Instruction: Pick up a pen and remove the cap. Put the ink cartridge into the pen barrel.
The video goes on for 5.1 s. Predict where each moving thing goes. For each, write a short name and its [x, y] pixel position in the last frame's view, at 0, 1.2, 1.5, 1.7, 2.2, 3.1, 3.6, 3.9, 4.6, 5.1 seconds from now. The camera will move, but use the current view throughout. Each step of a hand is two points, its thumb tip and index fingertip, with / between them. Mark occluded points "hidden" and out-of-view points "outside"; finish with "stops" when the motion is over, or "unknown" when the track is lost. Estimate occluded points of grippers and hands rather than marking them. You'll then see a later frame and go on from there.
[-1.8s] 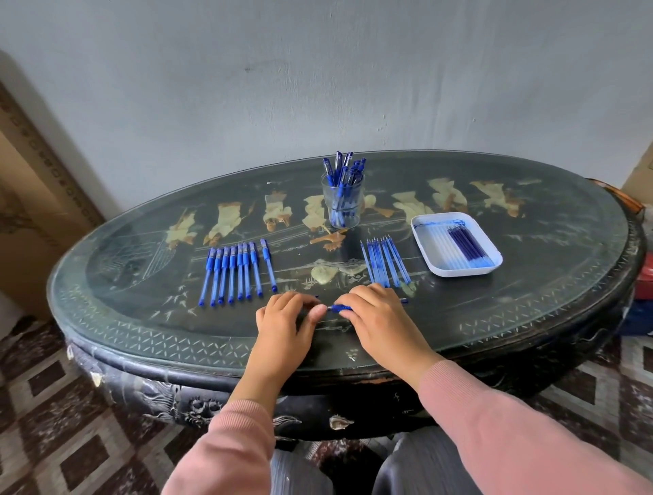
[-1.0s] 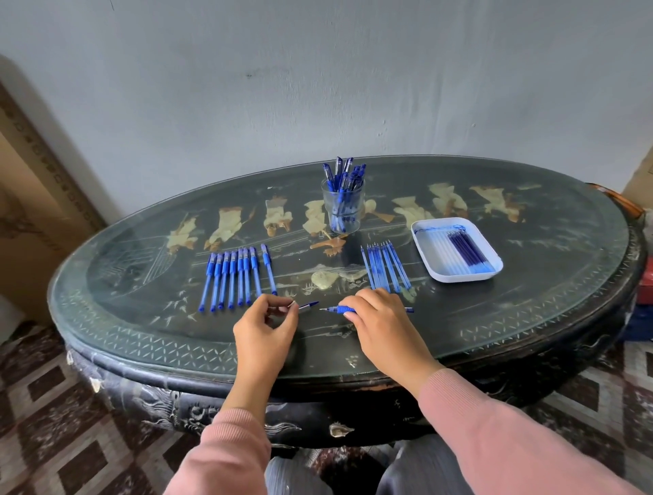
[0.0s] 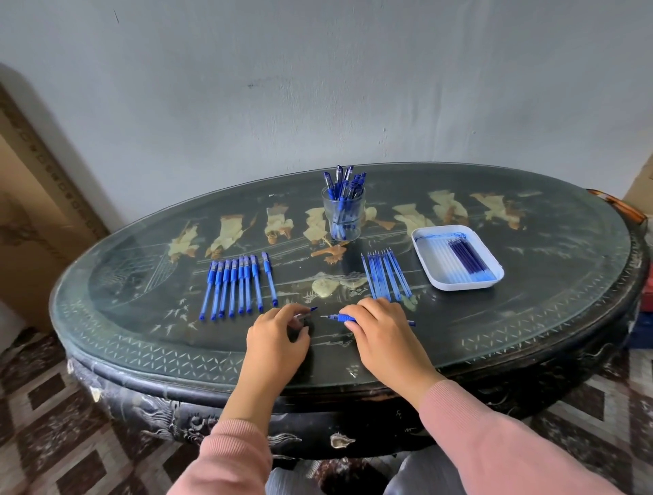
clear pen barrel with blue grip: [371, 320] [347, 323] [305, 298] [245, 286] [253, 294] [256, 295] [259, 295] [259, 296] [281, 305] [281, 311]
light blue ink cartridge: [330, 316] [363, 251] [392, 222] [385, 244] [368, 276] hidden hidden hidden hidden hidden
dark blue ink cartridge: hidden hidden hidden hidden hidden hidden hidden [454, 247] [314, 227] [297, 227]
left hand: [305, 332]/[312, 314] [345, 338]/[344, 329] [309, 319]/[306, 308] [251, 300]/[247, 293] [254, 306]/[250, 300] [259, 308]/[255, 302] [261, 308]/[257, 302] [263, 310]/[259, 303] [282, 324]/[280, 316] [282, 327]/[280, 318]
right hand: [351, 323]/[344, 318] [372, 220]/[367, 219] [415, 196]/[407, 185] [388, 236]/[384, 228] [357, 263]/[369, 266] [474, 259]/[472, 262] [476, 266]/[474, 265] [460, 258]/[467, 258] [304, 246]/[303, 244] [293, 245]/[293, 239]

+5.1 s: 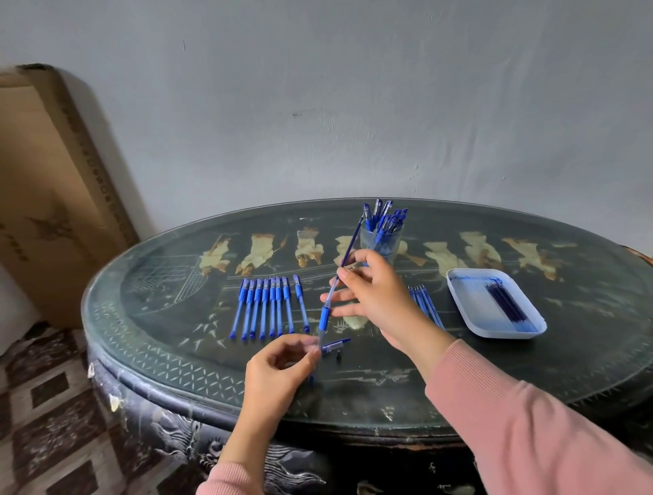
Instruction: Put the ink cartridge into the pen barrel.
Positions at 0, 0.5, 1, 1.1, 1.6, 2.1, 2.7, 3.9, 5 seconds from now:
clear pen cap with blue clip: [335, 345] [335, 345] [335, 345] [335, 345] [335, 345] [335, 345] [335, 345] [335, 345] [347, 275]
small metal pen tip cone: [339, 355] [339, 355] [338, 349] [338, 348] [337, 293] stops
dark blue ink cartridge: [346, 257] [322, 279] [313, 316] [314, 316] hidden hidden hidden hidden hidden
right hand: [339, 274]/[340, 268] [323, 304]/[319, 303] [335, 356]/[336, 351] [338, 347]/[337, 346] [342, 294]/[338, 290] [340, 301]/[335, 301] [319, 302]/[331, 300] [329, 299]/[326, 301] [343, 283]/[345, 273]

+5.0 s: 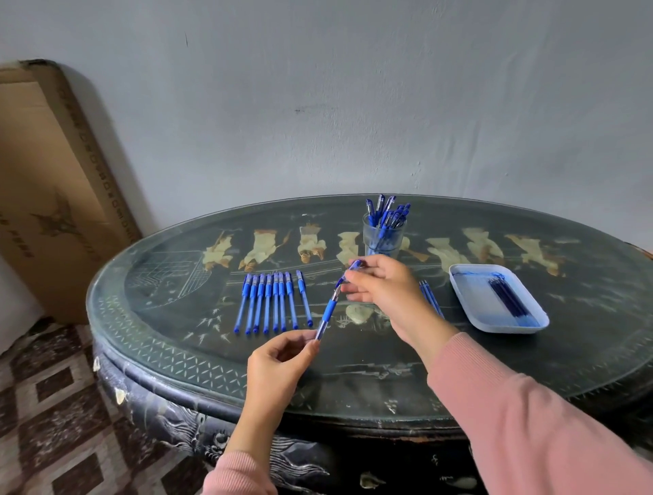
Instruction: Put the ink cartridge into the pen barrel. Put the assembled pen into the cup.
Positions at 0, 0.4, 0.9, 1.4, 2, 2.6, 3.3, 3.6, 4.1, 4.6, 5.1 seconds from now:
clear pen barrel with blue grip: [321, 329] [323, 326] [322, 328] [322, 320] [390, 191] hidden hidden hidden hidden hidden hidden
clear pen cap with blue clip: [351, 269] [339, 285] [338, 289] [335, 286] [399, 167] hidden hidden hidden hidden hidden hidden
clear pen barrel with blue grip: [305, 299] [305, 299] [305, 299] [305, 299] [305, 299] [305, 299] [315, 292] [354, 304] [374, 345] [375, 350] [382, 350]
clear pen cap with blue clip: [300, 277] [300, 277] [300, 277] [300, 277] [300, 277] [300, 277] [302, 274] [333, 284] [337, 344] [342, 349] [343, 349]
left hand: [318, 347]/[318, 340] [318, 346]/[318, 338] [312, 349]/[316, 341] [311, 346]/[315, 338] [335, 357]/[336, 347] [333, 357]/[333, 356] [307, 370]/[313, 357] [306, 365]/[308, 354] [342, 352]/[346, 344] [345, 350]/[349, 347] [341, 344]/[348, 346]
right hand: [347, 277]/[348, 268] [333, 294]/[334, 280] [332, 298]/[342, 294] [330, 302]/[331, 281] [400, 180]/[400, 165] [385, 214]/[387, 198] [320, 303]/[323, 312] [362, 315]/[362, 317] [386, 356]/[386, 352] [363, 354]/[362, 348] [364, 356]/[367, 355]

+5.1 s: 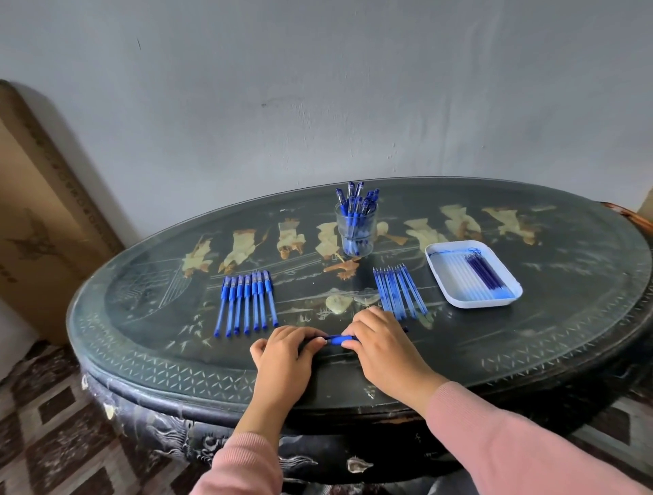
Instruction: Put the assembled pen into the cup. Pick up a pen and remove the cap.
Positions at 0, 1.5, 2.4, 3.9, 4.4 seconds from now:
clear pen cap with blue clip: [321, 341] [263, 347] [256, 346] stops
left hand: [319, 336]/[326, 337] [260, 346]/[257, 346] [323, 341]/[327, 343] [321, 340]/[321, 327] [320, 337]/[322, 340]

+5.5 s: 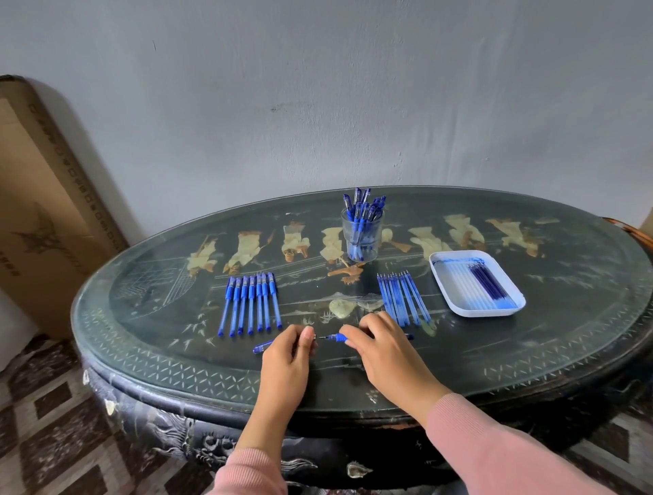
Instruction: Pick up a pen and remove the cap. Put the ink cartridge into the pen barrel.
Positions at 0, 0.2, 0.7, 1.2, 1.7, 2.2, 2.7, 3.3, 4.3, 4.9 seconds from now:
clear pen barrel with blue grip: [371, 337] [371, 337] [368, 337] [368, 337] [369, 328] [342, 332] [351, 339] [308, 315] [320, 323] [324, 324]
small metal pen tip cone: [308, 332] hidden hidden hidden hidden [284, 350] stops
light blue ink cartridge: [328, 337] [328, 336] [327, 336] [327, 337] [334, 316] [342, 293] [368, 279] [396, 284] [383, 302] hidden
left hand: [309, 332]/[314, 350] [301, 328]/[305, 337] [281, 364]/[282, 359] [283, 354]/[285, 342] [337, 346]/[330, 328] [348, 356]/[342, 342] [354, 364]/[351, 350] [317, 336]/[311, 326] [327, 346]/[322, 335] [333, 350]/[326, 338]
right hand: [354, 349]/[345, 336] [353, 348]/[346, 335] [351, 347]/[347, 336] [350, 346]/[346, 335] [358, 329]/[355, 320] [339, 314]/[340, 311] [374, 255]/[369, 257] [388, 261]/[391, 265] [373, 284]/[382, 283] [495, 288]/[493, 285]

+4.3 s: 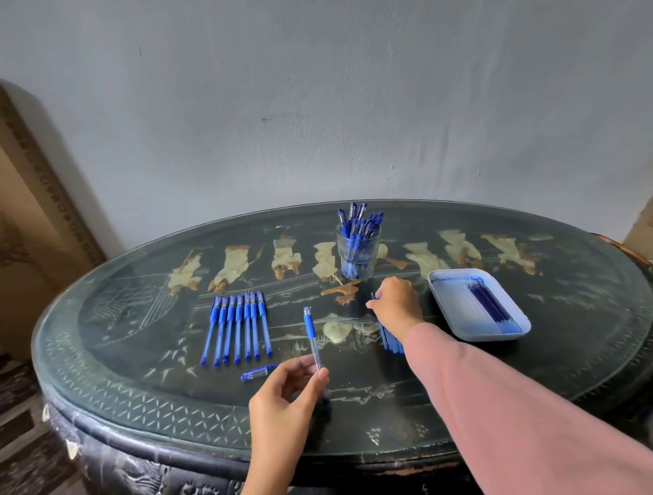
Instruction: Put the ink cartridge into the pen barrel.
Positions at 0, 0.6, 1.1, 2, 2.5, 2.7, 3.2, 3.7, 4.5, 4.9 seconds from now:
clear pen barrel with blue grip: [315, 352] [320, 353] [321, 352] [329, 358] [327, 359] [328, 359] [328, 359] [327, 359] [211, 343] [208, 353]
dark blue ink cartridge: hidden hidden [474, 297] [352, 266] [350, 268] [342, 262] [345, 265] [331, 289] [199, 324] hidden
left hand: [323, 379]/[318, 366] [330, 384]/[323, 370] [331, 384]/[323, 371] [333, 384]/[332, 372] [331, 384]/[330, 371] [332, 385]/[331, 371] [332, 385]/[331, 371] [329, 384]/[329, 371] [225, 366]/[217, 353] [215, 373]/[212, 362]
right hand: [370, 304]/[379, 304] [498, 310]/[494, 306] [487, 310]/[487, 307] [346, 282]/[344, 284] [345, 280]/[342, 280] [336, 279]/[334, 280] [343, 282]/[341, 282] [326, 317]/[329, 322] [315, 373]/[309, 368] [273, 383]/[272, 380]

